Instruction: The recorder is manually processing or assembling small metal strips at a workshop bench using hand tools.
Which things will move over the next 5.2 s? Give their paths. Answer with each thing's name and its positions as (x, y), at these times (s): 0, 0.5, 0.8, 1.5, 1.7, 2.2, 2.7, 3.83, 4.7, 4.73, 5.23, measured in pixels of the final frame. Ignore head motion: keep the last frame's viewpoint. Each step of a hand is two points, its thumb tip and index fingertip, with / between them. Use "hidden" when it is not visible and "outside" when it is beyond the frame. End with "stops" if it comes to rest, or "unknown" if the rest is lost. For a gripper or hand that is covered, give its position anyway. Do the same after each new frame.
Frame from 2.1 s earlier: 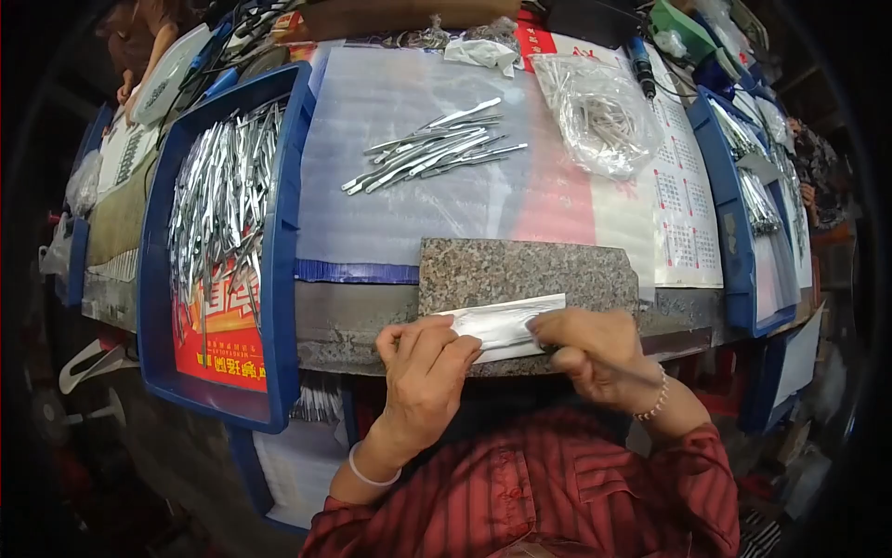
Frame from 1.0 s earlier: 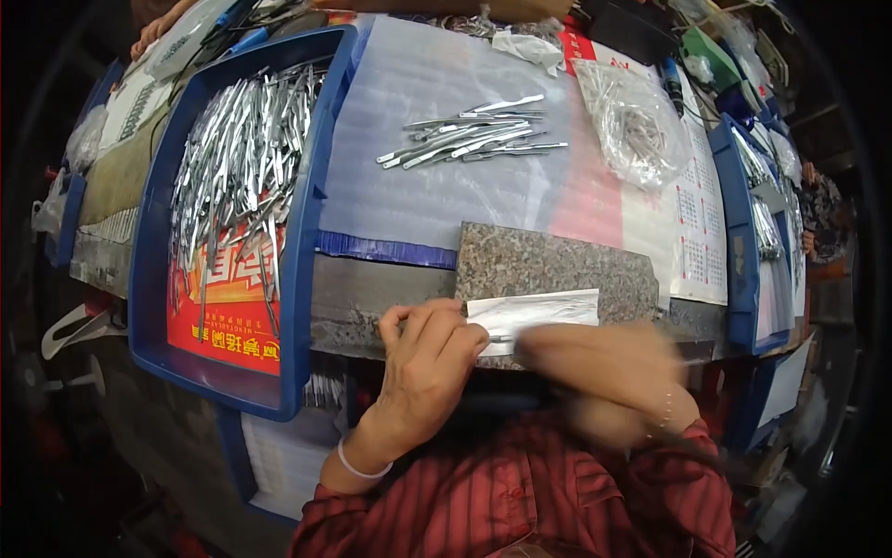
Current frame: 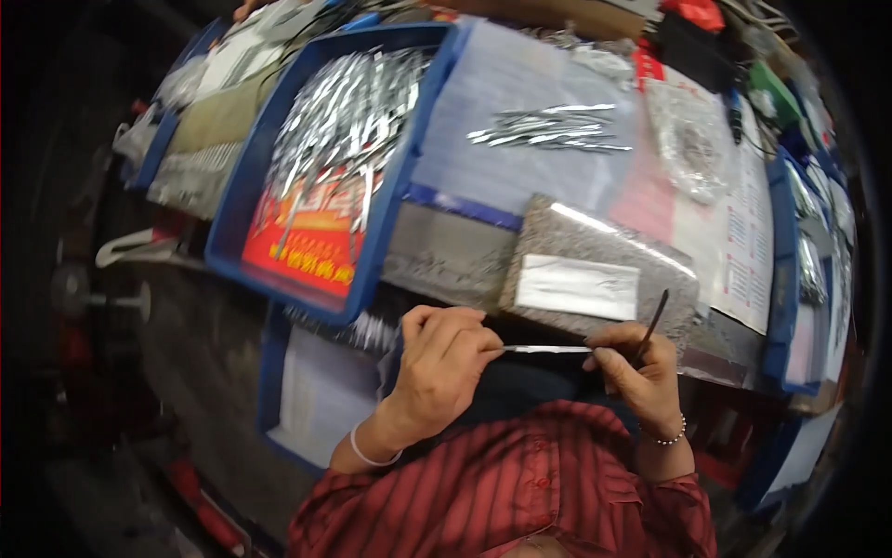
screwdriver with black and red handle: (643, 343) (592, 360) (579, 354) (623, 327) (615, 317) (674, 314) (686, 362) (646, 327) (656, 372) (655, 373) (699, 335)
thin silver metal strip: (544, 349) (500, 372) (495, 368) (541, 315) (554, 299) (574, 299) (504, 364) hidden hidden hidden hidden
left hand: (492, 348)/(493, 344) (453, 378)/(462, 365) (455, 376)/(464, 364) (540, 308)/(552, 294) (531, 312)/(538, 296) (532, 307)/(538, 298) (448, 370)/(444, 363) (510, 257)/(524, 238) (577, 155)/(578, 153) (574, 153)/(576, 151) (605, 347)/(626, 336)
right hand: (599, 353)/(592, 340) (549, 369)/(543, 360) (537, 365)/(531, 355) (595, 325)/(586, 285) (582, 317)/(581, 292) (671, 302)/(629, 292) (664, 351)/(644, 348) (625, 332)/(630, 319) (633, 371)/(636, 348) (632, 372)/(635, 350) (650, 345)/(650, 327)

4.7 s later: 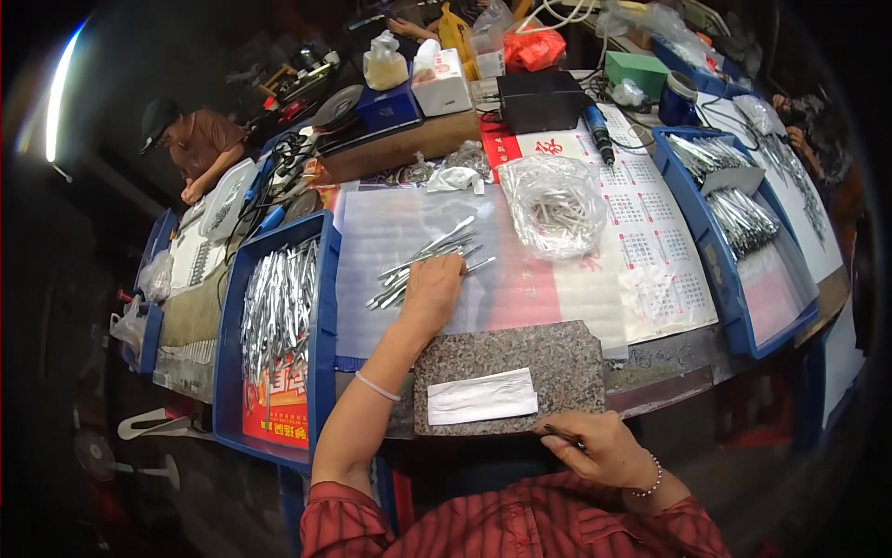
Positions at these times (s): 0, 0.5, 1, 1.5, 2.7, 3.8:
screwdriver with black and red handle: (571, 438) (586, 397) (566, 212) (555, 205) (574, 415) (550, 490)
thin silver metal strip: hidden (513, 424) (460, 464) (455, 464) (495, 445) (494, 460)
small silver metal clip: hidden hidden hidden hidden (529, 427) (493, 451)
left hand: (457, 276)/(458, 274) (494, 441)/(497, 431) (432, 457)/(431, 444) (439, 455)/(439, 447) (497, 443)/(501, 431) (471, 441)/(476, 426)
right hand: (547, 446)/(541, 428) (537, 425)/(531, 411) (555, 236)/(558, 229) (559, 224)/(560, 223) (526, 450)/(516, 429) (522, 471)/(506, 458)

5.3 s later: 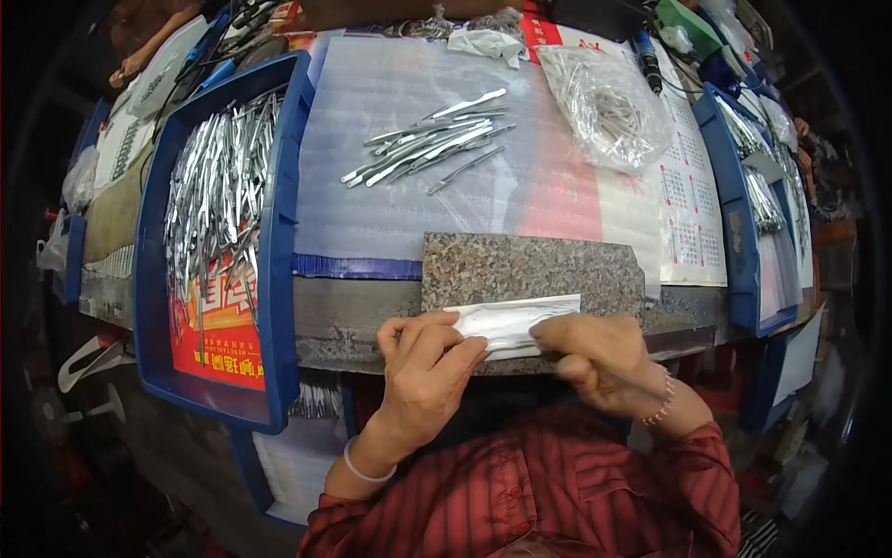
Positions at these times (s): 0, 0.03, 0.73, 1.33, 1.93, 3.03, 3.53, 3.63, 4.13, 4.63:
screwdriver with black and red handle: (608, 370) (607, 358) (599, 386) (536, 356) (637, 358) (558, 391) (514, 410) (507, 414) (503, 437) (530, 436)
thin silver metal strip: (509, 347) (511, 349) (481, 347) (467, 349) (499, 368) (468, 432) (378, 417) hidden hidden hidden
left hand: (478, 356)/(482, 343) (480, 355)/(483, 341) (452, 354)/(453, 343) (451, 351)/(452, 339) (438, 379)/(439, 376) (429, 445)/(423, 442) (360, 440)/(358, 435) (322, 430)/(320, 426) (318, 424)/(314, 419) (439, 218)/(437, 201)
right hand: (581, 386)/(578, 362) (551, 363)/(554, 339) (513, 368)/(523, 346) (479, 374)/(498, 354) (637, 349)/(606, 344) (511, 417)/(506, 412) (479, 424)/(475, 417) (478, 429)/(472, 420) (480, 451)/(475, 435) (518, 453)/(512, 439)

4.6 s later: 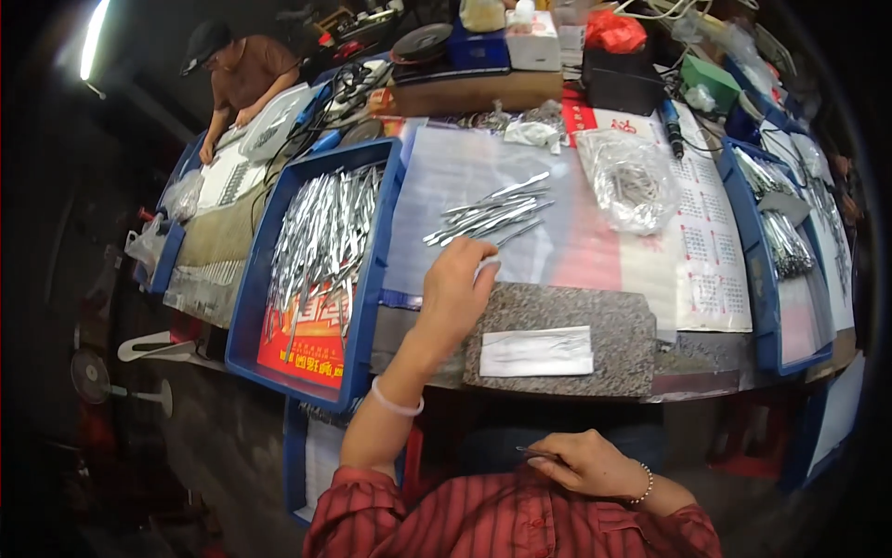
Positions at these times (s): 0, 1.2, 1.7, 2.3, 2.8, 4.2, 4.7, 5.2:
screwdriver with black and red handle: (549, 455) (626, 229) (620, 208) (630, 197) (647, 361) (595, 433) (604, 389) (582, 366)
thin silver metal strip: (517, 234) (488, 405) (504, 405) (503, 420) (551, 421) (543, 403) (535, 367) (526, 371)
left hand: (493, 268)/(492, 255) (438, 401)/(439, 395) (457, 400)/(461, 395) (454, 412)/(458, 407) (514, 399)/(524, 394) (521, 404)/(524, 396) (513, 377)/(517, 365) (508, 378)/(511, 365)
right hand: (535, 468)/(533, 456) (632, 236)/(633, 241) (634, 217)/(624, 215) (643, 206)/(637, 202) (589, 399)/(591, 383) (569, 417)/(569, 397) (557, 381)/(560, 362) (533, 367)/(542, 358)

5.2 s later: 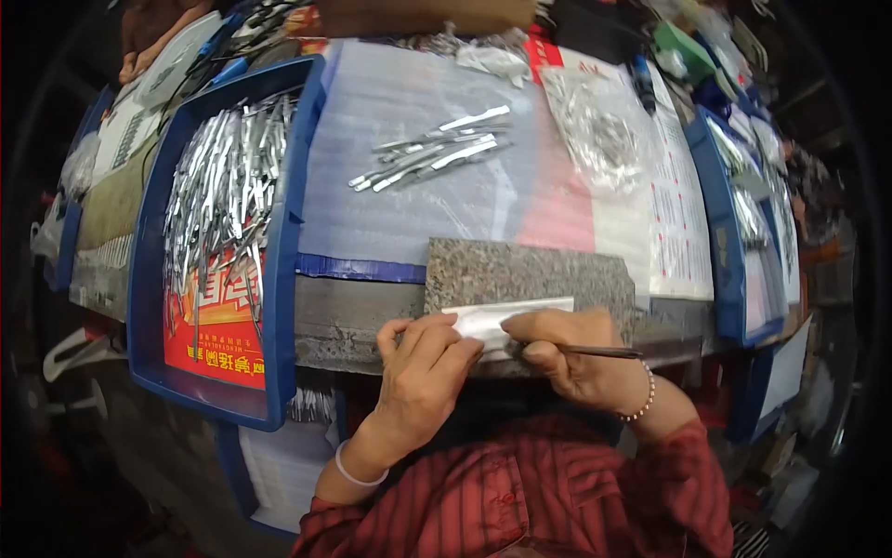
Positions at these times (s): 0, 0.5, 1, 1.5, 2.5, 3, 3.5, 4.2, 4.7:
screwdriver with black and red handle: (574, 350) (536, 355) (530, 359) (677, 360) (574, 383) (540, 387) (514, 395) (484, 421) (502, 435)
thin silver metal strip: (498, 353) (469, 345) (471, 349) (493, 354) (499, 430) (466, 431) (451, 435) hidden hidden
left hand: (470, 358)/(477, 345) (448, 354)/(452, 344) (448, 354)/(452, 342) (434, 369)/(438, 365) (460, 447)/(461, 440) (434, 443)/(445, 435) (429, 451)/(435, 443) (304, 400)/(298, 397) (423, 318)/(429, 296)
right hand: (513, 353)/(521, 341) (472, 365)/(488, 344) (470, 369)/(500, 353) (658, 342)/(623, 340) (534, 401)/(521, 399) (497, 415)/(493, 409) (477, 421)/(472, 415) (468, 440)/(464, 428) (489, 453)/(483, 439)

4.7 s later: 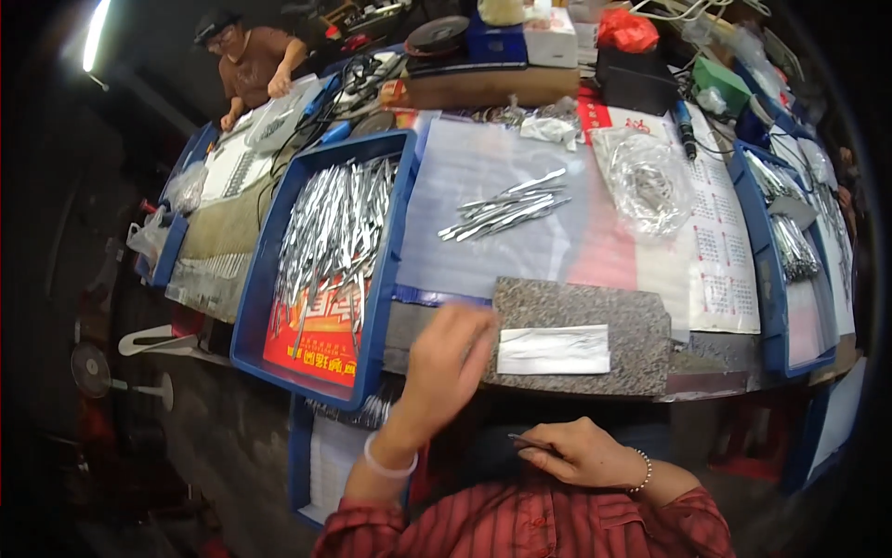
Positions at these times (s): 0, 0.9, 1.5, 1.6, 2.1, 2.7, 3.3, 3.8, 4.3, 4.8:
screwdriver with black and red handle: (541, 446) (695, 260) (677, 204) (681, 272) (665, 391) (638, 419) (616, 436) (607, 446) (599, 459) (662, 396)
thin silver metal strip: hidden (530, 314) (506, 416) (525, 428) (572, 461) (572, 433) (561, 421) (557, 413) (559, 412) (558, 364)
small silver metal clip: hidden hidden hidden hidden (613, 416) (575, 412) (570, 411) (553, 407) hidden hidden
left hand: (484, 337)/(490, 319) (477, 343)/(473, 338) (474, 396)/(468, 388) (507, 398)/(507, 386) (578, 420)/(585, 406) (544, 393)/(549, 372) (534, 392)/(537, 372) (537, 390)/(541, 373) (542, 411)/(550, 397) (521, 377)/(529, 361)
right hand: (526, 460)/(524, 448) (669, 275)/(663, 275) (673, 232)/(670, 226) (670, 299)/(665, 286) (614, 424)/(607, 396) (588, 439)/(585, 414) (587, 437)/(580, 410) (574, 438)/(567, 413) (585, 432)/(576, 415) (626, 390)/(615, 356)

